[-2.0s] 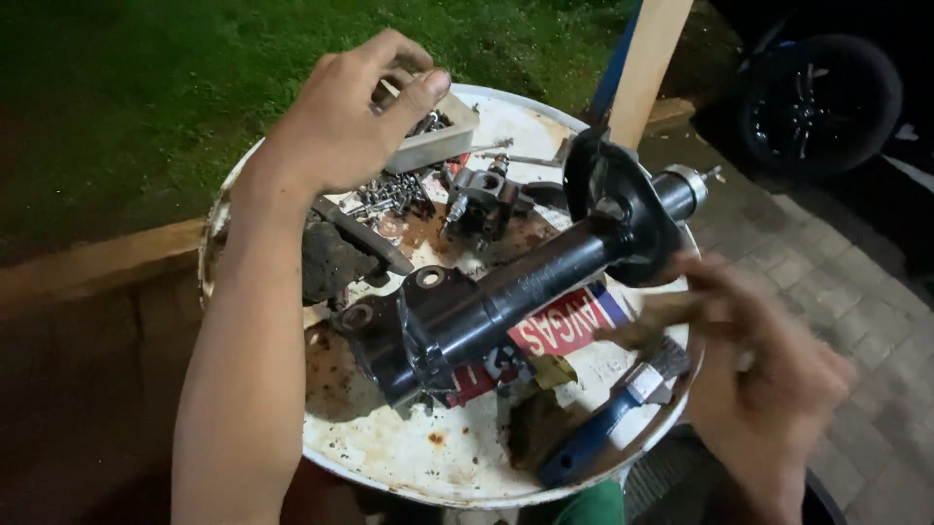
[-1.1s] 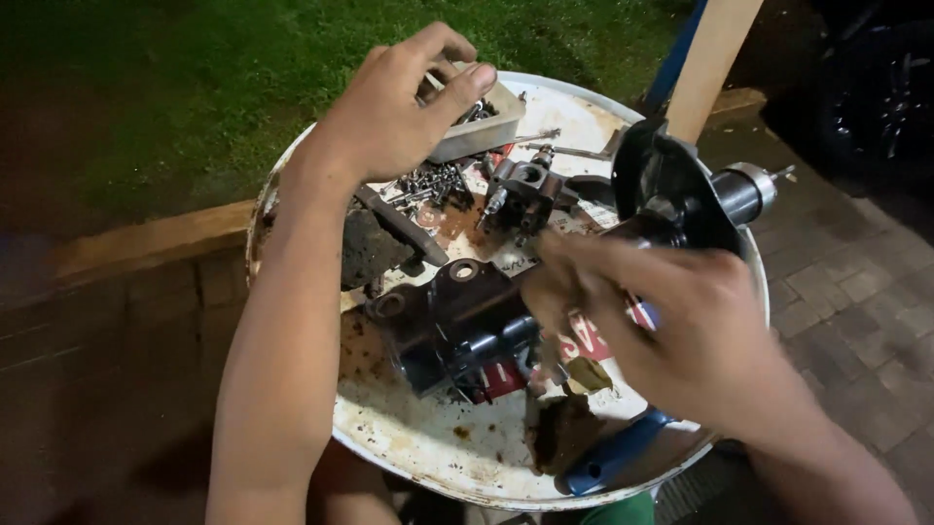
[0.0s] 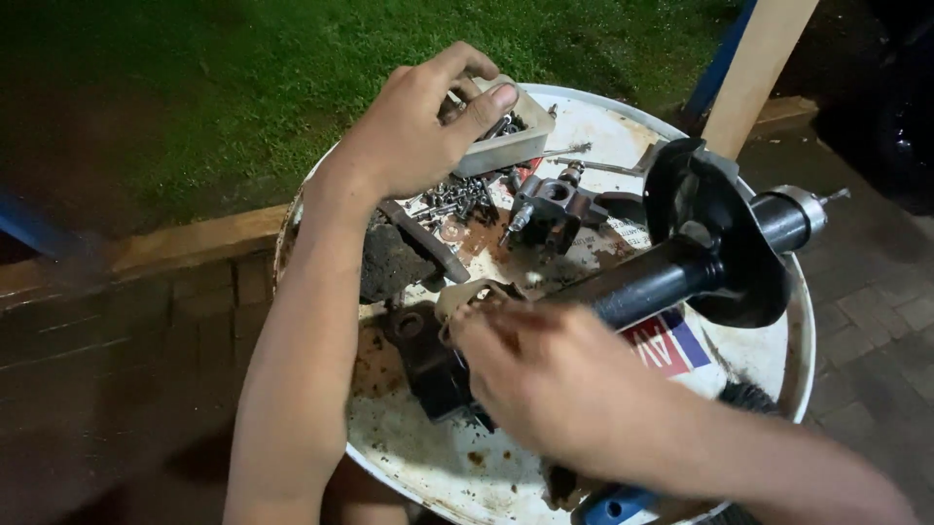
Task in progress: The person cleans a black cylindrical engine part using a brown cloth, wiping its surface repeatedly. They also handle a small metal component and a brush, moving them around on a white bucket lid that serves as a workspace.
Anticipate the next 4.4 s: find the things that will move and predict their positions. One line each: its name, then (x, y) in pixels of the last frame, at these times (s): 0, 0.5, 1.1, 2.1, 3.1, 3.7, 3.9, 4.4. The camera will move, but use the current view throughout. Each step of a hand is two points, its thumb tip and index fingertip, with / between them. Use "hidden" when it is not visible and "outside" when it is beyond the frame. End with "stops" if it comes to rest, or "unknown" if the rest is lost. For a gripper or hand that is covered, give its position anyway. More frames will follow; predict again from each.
brown cloth: (467, 303) (533, 328) (555, 275) (592, 393) (490, 410) (510, 397) (513, 398) (492, 412)
left hand: (505, 96)/(497, 84) (503, 113)/(493, 100) (525, 126)/(518, 123) (525, 120)/(512, 117) (533, 125)/(525, 120) (523, 112)/(518, 107) (526, 114)/(519, 103) (532, 118)/(523, 112)
right hand: (491, 347)/(449, 343) (612, 306)/(589, 326) (551, 368)/(521, 311) (593, 474)/(577, 439) (482, 495)/(468, 456) (496, 514)/(483, 433) (510, 454)/(491, 421) (492, 470)/(474, 432)

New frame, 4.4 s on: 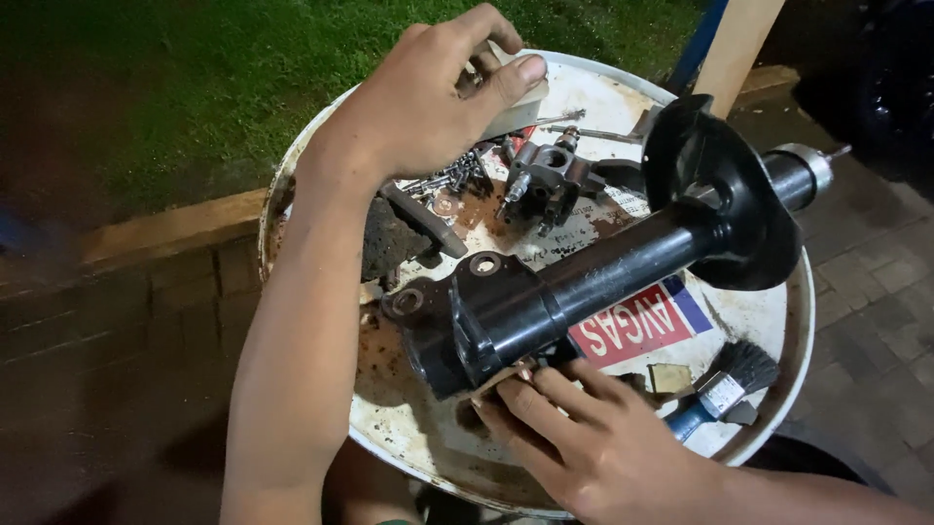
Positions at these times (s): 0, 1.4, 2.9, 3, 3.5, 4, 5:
brown cloth: (499, 385) (479, 414) (508, 371) (499, 394) (487, 394) (495, 404) (525, 420)
left hand: (534, 70)/(523, 66) (558, 98)/(541, 83) (545, 92)/(541, 60) (549, 95)/(547, 52) (555, 99)/(545, 71) (556, 104)/(553, 76) (549, 110)/(549, 74)
right hand: (502, 443)/(482, 407) (486, 440)/(489, 397) (495, 422)/(488, 399) (503, 413)/(497, 395) (498, 404)/(495, 401) (538, 408)/(497, 399) (544, 411)/(534, 410)

